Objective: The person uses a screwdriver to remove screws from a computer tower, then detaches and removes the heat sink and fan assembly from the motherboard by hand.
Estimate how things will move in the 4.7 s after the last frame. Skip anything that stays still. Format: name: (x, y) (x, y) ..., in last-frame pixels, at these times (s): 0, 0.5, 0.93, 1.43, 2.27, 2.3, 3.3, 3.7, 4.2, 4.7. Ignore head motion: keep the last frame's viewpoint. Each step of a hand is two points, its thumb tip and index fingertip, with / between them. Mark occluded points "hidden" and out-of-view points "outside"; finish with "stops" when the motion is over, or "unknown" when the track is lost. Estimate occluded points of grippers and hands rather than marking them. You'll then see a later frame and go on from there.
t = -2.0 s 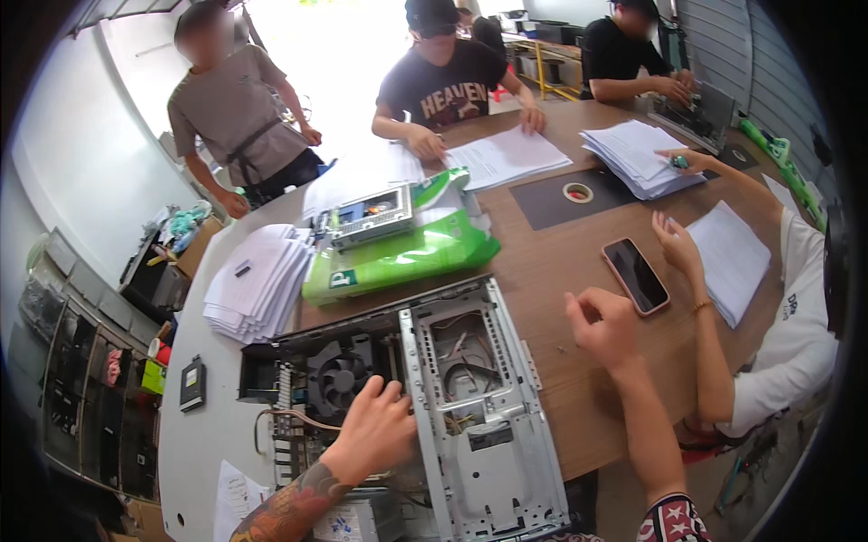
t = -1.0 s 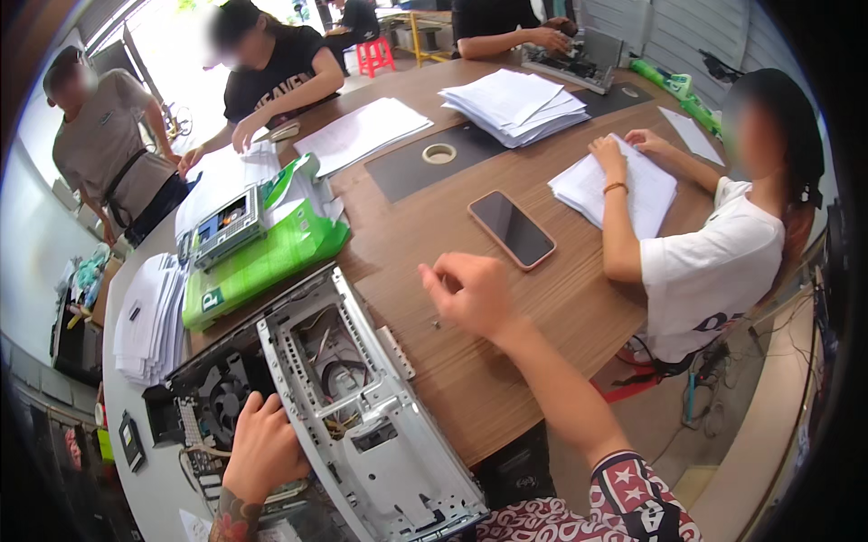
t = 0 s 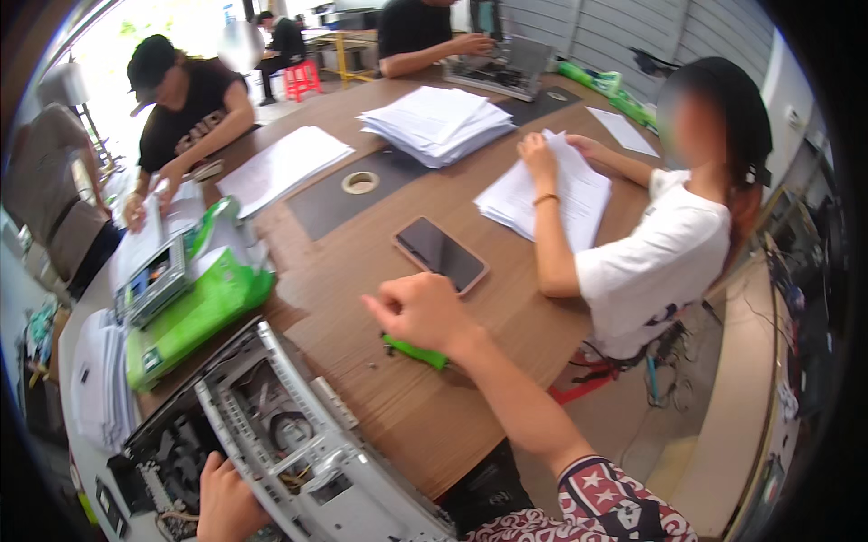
right hand: (365, 303)/(396, 313) (366, 301)/(384, 310) (560, 329)/(563, 333) (567, 299)/(605, 288) (672, 260)/(665, 245) (671, 252)/(665, 238) (558, 266)/(550, 274) (637, 306)/(620, 309) (648, 295)/(658, 281) (661, 281)/(657, 278)

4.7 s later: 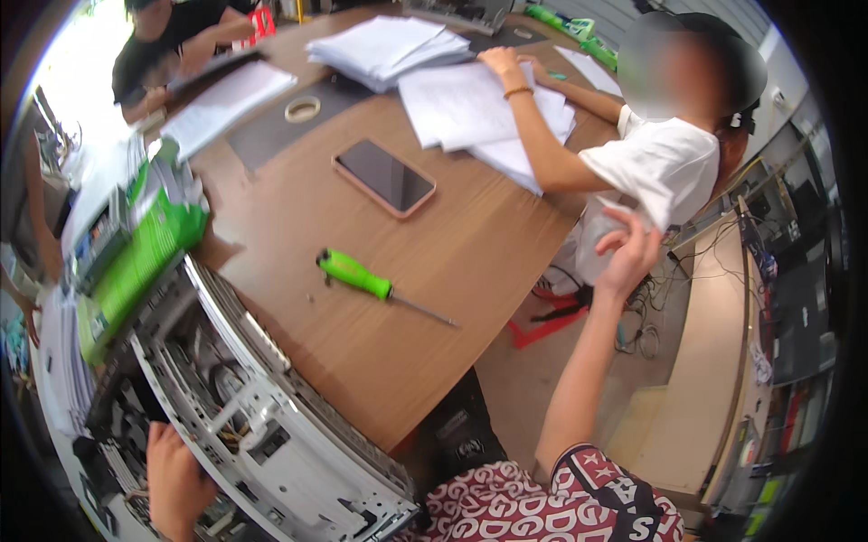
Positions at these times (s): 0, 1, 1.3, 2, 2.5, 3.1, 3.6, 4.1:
green-handled screwdriver: (378, 286) (378, 286) (378, 286) (378, 286) (378, 286) (378, 286) (385, 279) (327, 187)
left hand: (219, 466)/(215, 436) (220, 466)/(220, 439) (213, 473)/(217, 454) (214, 474)/(214, 448) (215, 470)/(213, 454) (212, 462)/(215, 446) stops
right hand: (634, 213)/(629, 210) (565, 280)/(560, 267) (506, 268)/(496, 263) (447, 280)/(447, 275) (462, 270)/(459, 266) (418, 280)/(419, 275) (399, 286)/(397, 258) (375, 177)/(335, 153)

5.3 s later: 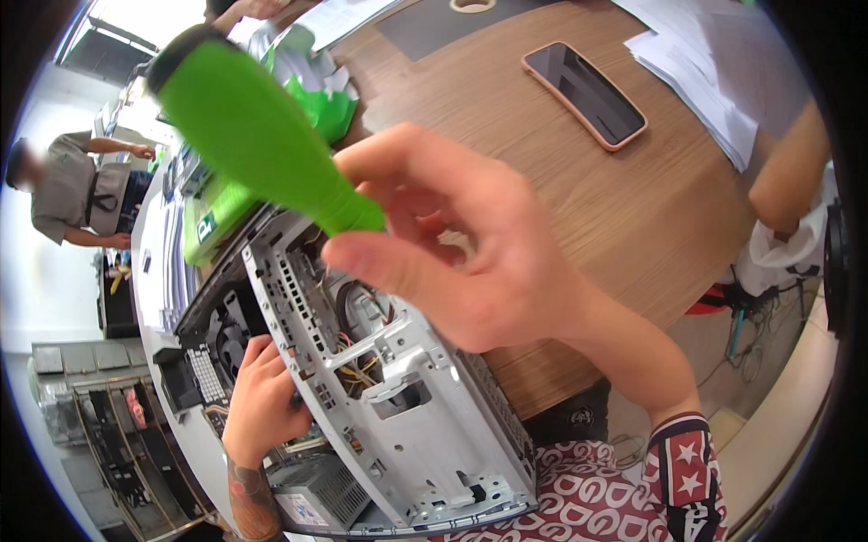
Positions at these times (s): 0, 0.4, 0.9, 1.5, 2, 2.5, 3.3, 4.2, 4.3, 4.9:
green-handled screwdriver: (332, 201) (330, 208) (364, 174) (403, 131) (410, 135) (445, 146) (386, 199) (342, 274) (345, 271) (337, 300)
left hand: (309, 397)/(322, 368) (308, 399)/(320, 369) (307, 394)/(319, 369) (307, 399)/(321, 375) (308, 397)/(319, 370) (324, 392)/(329, 369) (320, 370)/(316, 357) (319, 363)/(314, 341) (319, 358)/(313, 337) (319, 351)/(312, 329)
right hand: (328, 262)/(333, 203) (334, 256)/(350, 201) (354, 221)/(361, 167) (380, 175)/(389, 132) (394, 176)/(395, 120) (453, 147)/(453, 100) (388, 182)/(388, 177) (375, 279)/(369, 207) (378, 276)/(374, 204) (375, 307)/(363, 245)

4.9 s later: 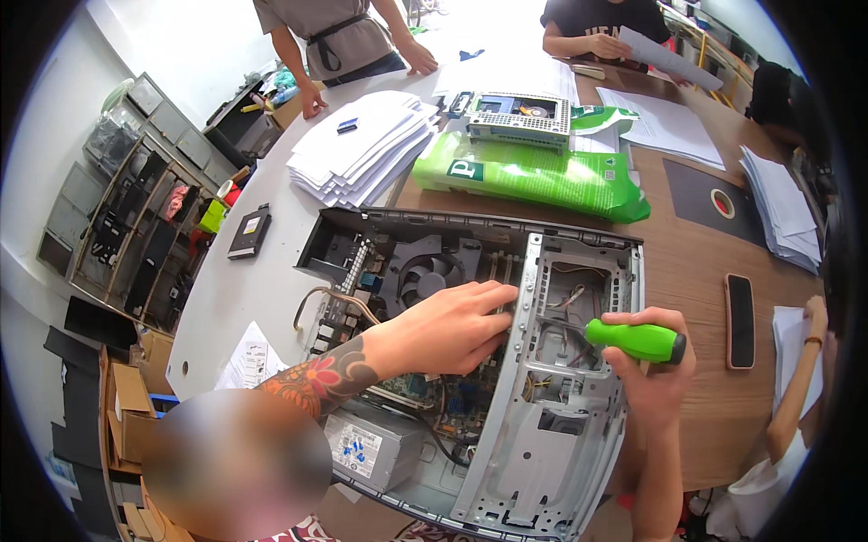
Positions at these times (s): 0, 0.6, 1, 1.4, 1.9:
green-handled screwdriver: (608, 335) (576, 329) stops
right hand: (601, 354)/(634, 317) (593, 354)/(623, 314) (598, 349)/(628, 334) (593, 358)/(612, 325) (594, 355)/(629, 331)

